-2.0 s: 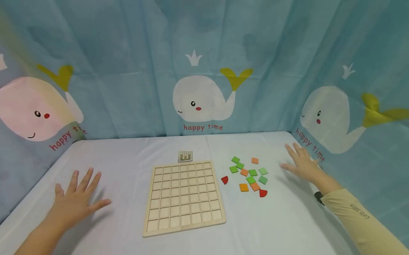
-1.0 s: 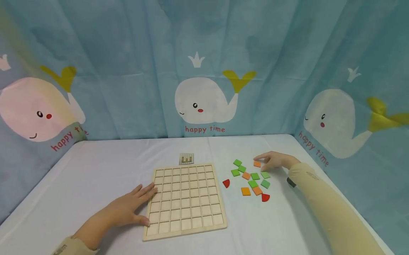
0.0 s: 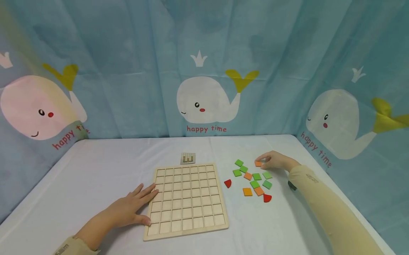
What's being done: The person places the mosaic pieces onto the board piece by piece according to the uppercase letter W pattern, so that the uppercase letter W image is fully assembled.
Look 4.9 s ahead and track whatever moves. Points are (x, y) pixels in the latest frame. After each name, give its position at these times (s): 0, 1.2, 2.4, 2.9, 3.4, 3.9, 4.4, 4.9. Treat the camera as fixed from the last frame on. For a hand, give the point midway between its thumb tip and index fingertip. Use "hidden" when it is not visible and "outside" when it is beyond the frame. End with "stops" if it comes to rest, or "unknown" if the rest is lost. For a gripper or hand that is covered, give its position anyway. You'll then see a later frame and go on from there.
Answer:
light green square tile: (267, 175) (268, 176) (259, 166) (247, 165) (236, 167) (224, 172) (214, 176) (206, 181)
right hand: (255, 166) (261, 173) (256, 169) (245, 166) (232, 168) (221, 173) (211, 179) (202, 182)

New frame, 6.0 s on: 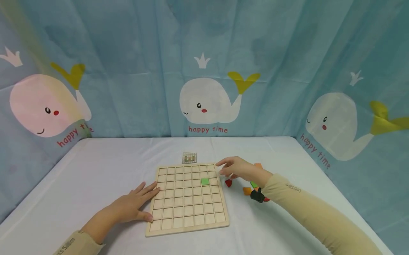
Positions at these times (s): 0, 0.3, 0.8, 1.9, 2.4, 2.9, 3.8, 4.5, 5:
right hand: (214, 170) (228, 163) (242, 158) (254, 164) (258, 165) (257, 167) (257, 169) (258, 169) (256, 166)

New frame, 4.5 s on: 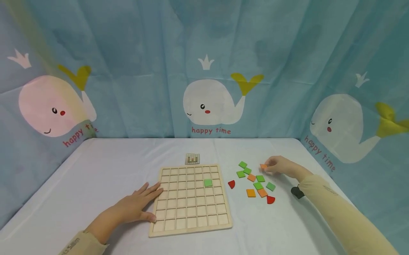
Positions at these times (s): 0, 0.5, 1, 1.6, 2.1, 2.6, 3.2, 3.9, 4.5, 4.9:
orange square tile: (264, 166) (262, 163) (255, 163) (244, 167) (236, 171) (228, 179) (216, 187) (209, 190) stops
right hand: (262, 171) (260, 168) (253, 168) (242, 171) (234, 176) (226, 182) (213, 191) (207, 194) (208, 191) (224, 175)

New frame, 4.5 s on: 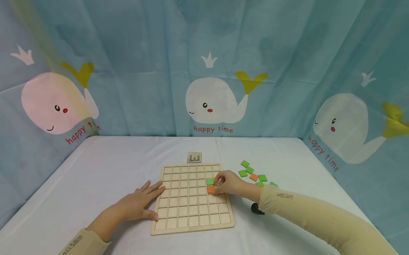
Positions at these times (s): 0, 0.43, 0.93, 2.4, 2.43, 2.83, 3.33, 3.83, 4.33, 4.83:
green square tile: (245, 164) (245, 164) (245, 164) (245, 164) (245, 164) (246, 164) (247, 162) (249, 155) (250, 155) (240, 166)
right hand: (210, 190) (226, 174) (246, 164) (243, 165) (243, 165) (244, 165) (245, 164) (248, 159) (249, 158) (239, 171)

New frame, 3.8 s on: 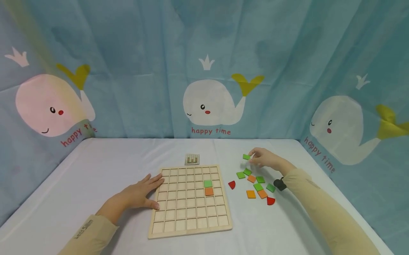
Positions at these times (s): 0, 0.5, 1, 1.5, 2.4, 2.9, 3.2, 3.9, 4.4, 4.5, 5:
green square tile: (247, 157) (247, 157) (238, 168) (229, 176) (215, 193) (210, 200) stops
right hand: (245, 161) (247, 159) (237, 173) (228, 181) (213, 199) (210, 203) (210, 204) (215, 192) (227, 186) stops

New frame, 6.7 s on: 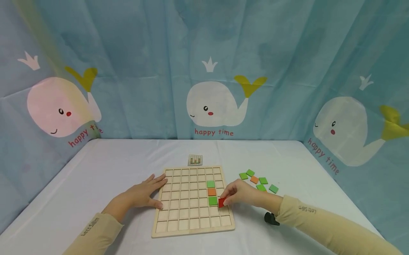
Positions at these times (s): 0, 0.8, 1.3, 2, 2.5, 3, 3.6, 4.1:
red quarter-circle tile: (222, 203) (214, 209) stops
right hand: (218, 204) (211, 211) (210, 210) (223, 188) (236, 172) (242, 167) (249, 167) (251, 171)

